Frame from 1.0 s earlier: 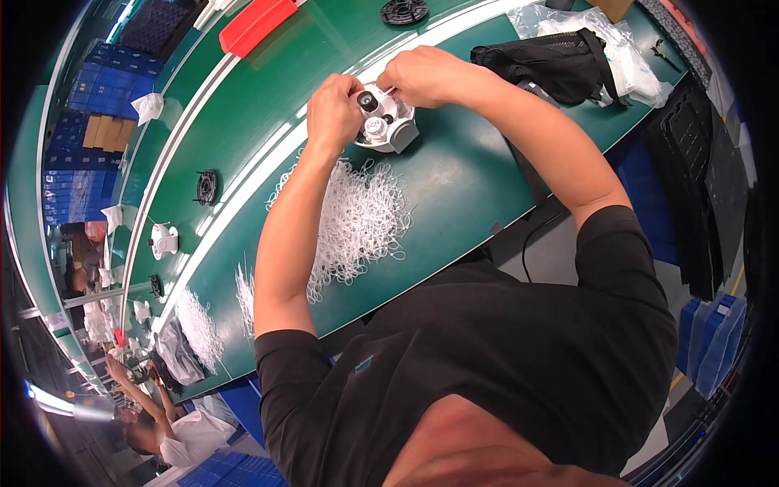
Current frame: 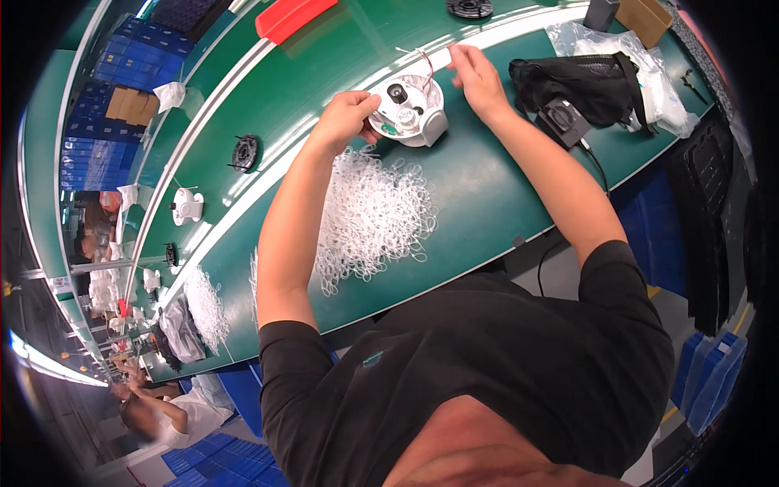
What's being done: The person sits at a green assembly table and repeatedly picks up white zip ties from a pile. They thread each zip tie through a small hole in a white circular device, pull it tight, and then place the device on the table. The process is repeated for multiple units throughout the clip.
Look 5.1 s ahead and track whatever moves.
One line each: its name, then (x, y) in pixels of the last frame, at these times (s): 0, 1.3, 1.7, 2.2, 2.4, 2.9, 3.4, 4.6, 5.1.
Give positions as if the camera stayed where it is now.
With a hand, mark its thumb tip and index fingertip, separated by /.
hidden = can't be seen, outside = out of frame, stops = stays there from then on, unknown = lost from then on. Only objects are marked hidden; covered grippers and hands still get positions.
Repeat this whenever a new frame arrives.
white circular device: (410, 110) outside stops
white circular device: (186, 206) (186, 206) (186, 206) (186, 206) (186, 206) (186, 206) (186, 206) (341, 130) (368, 130)
small white tie loop: hidden (376, 147) (371, 147) (365, 148) (363, 148) hidden hidden hidden (348, 88)
left hand: (376, 94)/(380, 108) (373, 144)/(367, 140) (374, 152)/(372, 145) (371, 160)/(368, 153) (360, 152)/(353, 149) (241, 160)/(243, 156) (194, 193)/(200, 194) (364, 130)/(370, 132) (343, 96)/(345, 93)
right hand: (445, 54)/(448, 49) (424, 92)/(423, 88) (420, 94)/(420, 90) (417, 97)/(416, 93) (413, 97)/(412, 92) (406, 100)/(406, 95) (403, 100)/(402, 95) (382, 65)/(382, 64) (385, 74)/(382, 76)

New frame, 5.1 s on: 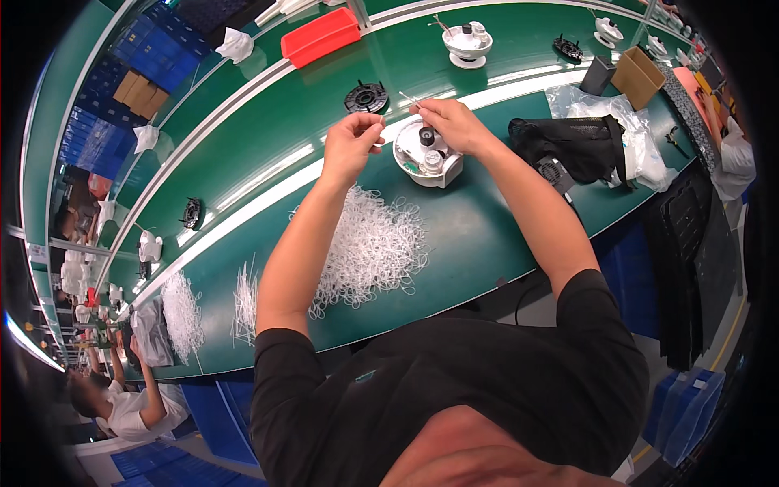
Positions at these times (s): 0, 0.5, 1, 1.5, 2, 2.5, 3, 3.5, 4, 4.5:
white circular device: (427, 153) (426, 152) (421, 155) (418, 154) (426, 150) (430, 153) (426, 147) (354, 82) (362, 94) (362, 94)
small white tie loop: (386, 118) (399, 109) (405, 113) (406, 115) hidden hidden hidden hidden hidden hidden
left hand: (382, 125)/(382, 122) (399, 112)/(398, 106) (403, 117)/(404, 111) (410, 123)/(406, 123) (405, 129)/(410, 126) (408, 126)/(407, 124) (404, 129)/(394, 132) (341, 88)/(344, 94) (407, 188)/(402, 179) (395, 198)/(395, 191)
right hand: (420, 113)/(414, 114) (415, 116)/(412, 124) (412, 120)/(414, 128) (414, 116)/(406, 112) (435, 100)/(429, 109) (431, 129)/(431, 125) (462, 92)/(452, 94) (440, 115)/(441, 112) (435, 124)/(436, 121) (422, 131)/(423, 129)

